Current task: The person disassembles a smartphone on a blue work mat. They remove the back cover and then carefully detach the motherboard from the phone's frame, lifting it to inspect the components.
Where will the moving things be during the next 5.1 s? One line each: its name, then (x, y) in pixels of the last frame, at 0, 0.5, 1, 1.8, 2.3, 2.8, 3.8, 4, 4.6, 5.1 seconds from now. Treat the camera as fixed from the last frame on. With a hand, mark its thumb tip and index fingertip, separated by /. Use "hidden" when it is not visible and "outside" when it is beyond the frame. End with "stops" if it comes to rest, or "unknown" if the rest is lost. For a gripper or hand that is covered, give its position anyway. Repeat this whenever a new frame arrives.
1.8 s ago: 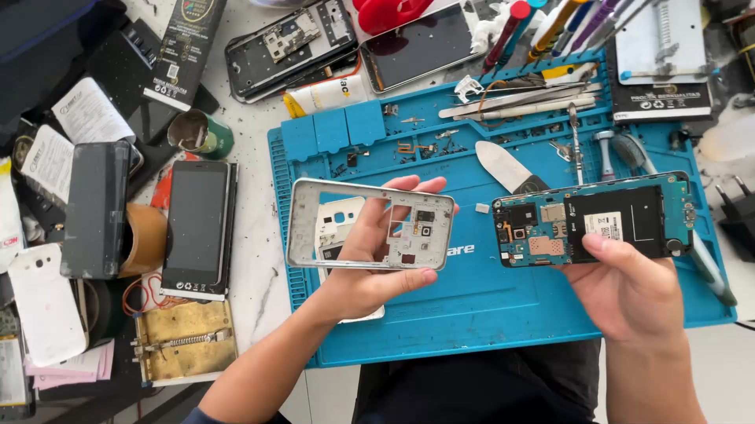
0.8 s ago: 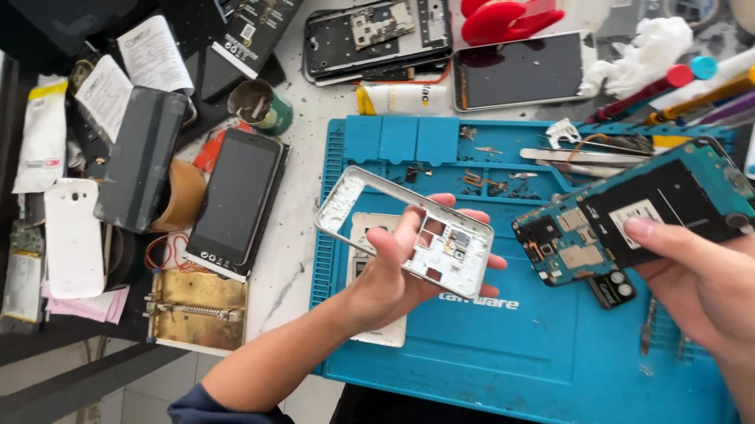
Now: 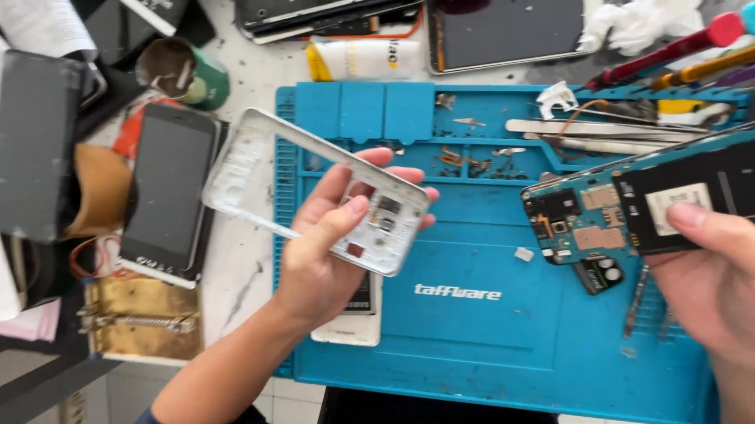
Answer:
silver phone midframe: (316, 192) (356, 215) (352, 212) (232, 266) (349, 185) (358, 187) (449, 277) (436, 282) (432, 294) (432, 294)
opened smartphone with exposed blue motherboard: (651, 203) (658, 206) (669, 217) (729, 232) (695, 227) (669, 223) (607, 248) (596, 267) (554, 255) (485, 239)
left hand: (367, 208)/(393, 161) (405, 253)/(419, 171) (402, 247)/(412, 194) (304, 232)/(222, 205) (387, 221)/(337, 154) (392, 224)/(348, 154) (425, 256)/(437, 235) (415, 250)/(422, 237) (521, 312)/(488, 194) (434, 242)/(438, 220)
right hand: (673, 209)/(655, 137) (711, 208)/(646, 149) (658, 236)/(684, 181) (748, 279)/outside unknown

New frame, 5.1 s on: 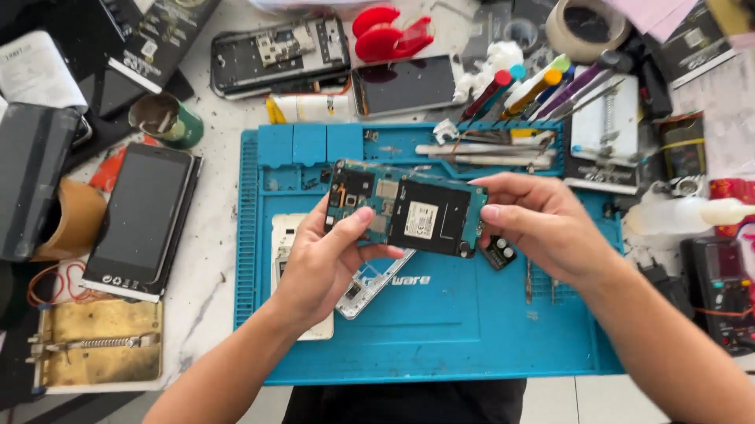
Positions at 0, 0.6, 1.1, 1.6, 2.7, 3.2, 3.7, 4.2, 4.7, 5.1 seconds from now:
opened smartphone with exposed blue motherboard: (405, 212) (396, 203) (403, 204) (411, 229) (421, 274) (426, 281) (437, 290) (438, 283) (439, 285) (430, 289)
left hand: (367, 212)/(370, 201) (369, 215)/(381, 206) (379, 230)/(390, 197) (388, 230)/(397, 197) (405, 260)/(427, 228) (412, 268)/(435, 243) (429, 284)/(436, 271) (424, 281)/(435, 270) (425, 286)/(436, 270) (413, 275)/(438, 248)
right hand: (488, 212)/(464, 188) (471, 207)/(447, 184) (460, 187)/(449, 164) (435, 217)/(437, 202) (458, 223)/(453, 208) (452, 219)/(445, 209) (433, 236)/(434, 227) (462, 218)/(456, 217) (435, 240)/(445, 221) (457, 226)/(447, 217)

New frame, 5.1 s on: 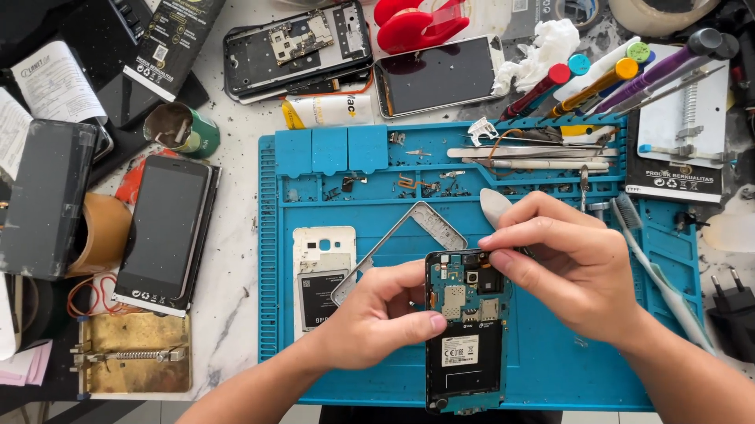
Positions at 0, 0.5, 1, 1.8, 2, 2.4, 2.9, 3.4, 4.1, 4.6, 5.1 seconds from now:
opened smartphone with exposed blue motherboard: (465, 332) (465, 341) (466, 343) (468, 345) (465, 346) (462, 345) (447, 289) (423, 239) (414, 220) stops
left hand: (445, 319)/(474, 281) (456, 323)/(474, 297) (457, 330)/(461, 321) (458, 328)/(481, 306) (455, 329)/(476, 312) (444, 297)/(463, 311) (393, 246)/(431, 232) (354, 220)/(388, 197) (428, 289)/(440, 230) (423, 284)/(430, 223) (424, 283)/(430, 225)
right hand: (496, 258)/(485, 247) (465, 281)/(460, 267) (457, 298)/(457, 275) (473, 286)/(459, 268) (471, 278)/(462, 269) (476, 271)/(462, 263) (491, 249)/(475, 209) (486, 263)/(468, 230) (479, 255)/(467, 225) (463, 293)/(451, 271) (463, 297)/(452, 265)

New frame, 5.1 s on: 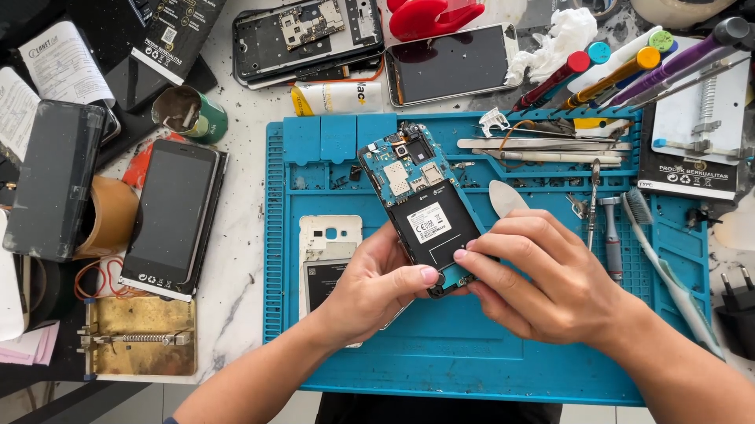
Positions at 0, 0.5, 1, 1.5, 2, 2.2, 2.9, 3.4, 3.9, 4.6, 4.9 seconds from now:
opened smartphone with exposed blue motherboard: (425, 210) (419, 203) (405, 196) (409, 203) (409, 203) (408, 203) (414, 212) (411, 207) (409, 202) stops
left hand: (434, 272)/(440, 214) (432, 272)/(434, 207) (435, 267)/(435, 210) (441, 272)/(445, 225) (443, 271)/(444, 221) (444, 271)/(447, 223) (447, 274)/(453, 229) (443, 265)/(447, 227) (440, 258)/(437, 222) (440, 255)/(433, 215) (440, 255)/(437, 215)
right hand: (474, 286)/(463, 253) (468, 284)/(506, 240) (475, 261)/(504, 224) (483, 243)/(503, 231) (482, 241)/(500, 228) (483, 240)/(498, 227) (474, 243)/(491, 222) (470, 251)/(495, 247) (475, 248)/(487, 250) (479, 251)/(489, 257) (482, 248)/(481, 239)

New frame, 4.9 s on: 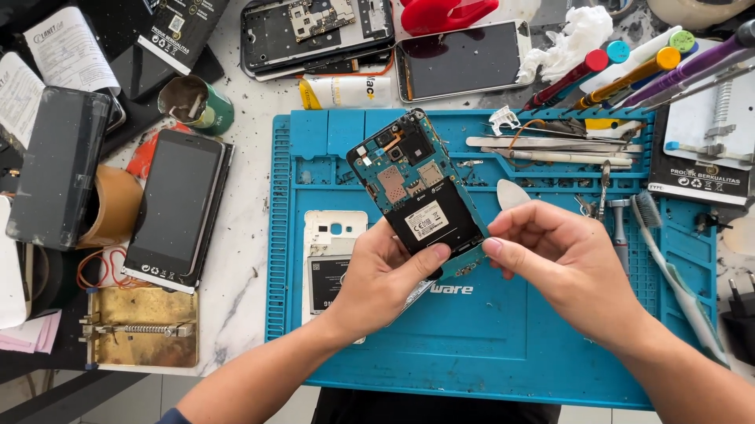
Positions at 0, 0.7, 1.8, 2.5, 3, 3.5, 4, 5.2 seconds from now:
opened smartphone with exposed blue motherboard: (419, 194) (420, 197) (423, 200) (425, 200) (425, 201) (455, 231) (478, 258) (483, 260)
left hand: (447, 253)/(445, 213) (447, 253)/(445, 213) (447, 256)/(447, 217) (448, 257)/(448, 216) (448, 257)/(450, 218) (468, 287)/(475, 256) (482, 318)/(472, 299) (480, 318)/(471, 304)
right hand: (489, 247)/(489, 238) (491, 250)/(489, 239) (493, 246)/(495, 242) (492, 250)/(496, 246) (492, 248)/(495, 246) (475, 251)/(500, 200) (462, 254)/(484, 229) (465, 268)/(488, 241)

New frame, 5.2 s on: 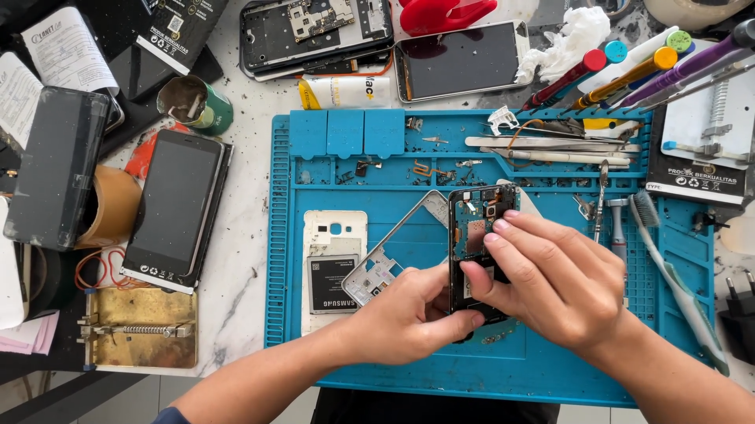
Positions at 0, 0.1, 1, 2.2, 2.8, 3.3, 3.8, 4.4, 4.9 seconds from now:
left hand: (481, 319)/(472, 305) (479, 315)/(474, 303) (478, 318)/(493, 288) (477, 318)/(491, 295) (477, 320)/(492, 294) (476, 321)/(487, 299) (464, 310)/(481, 274) (455, 303)/(470, 276) (461, 298)/(474, 283)
right hand: (466, 270)/(489, 243) (466, 270)/(494, 237) (533, 229)/(542, 201) (504, 255)/(497, 197) (506, 255)/(499, 201) (499, 268)/(502, 212) (499, 269)/(517, 175) (493, 246)/(533, 197) (500, 262)/(539, 208)

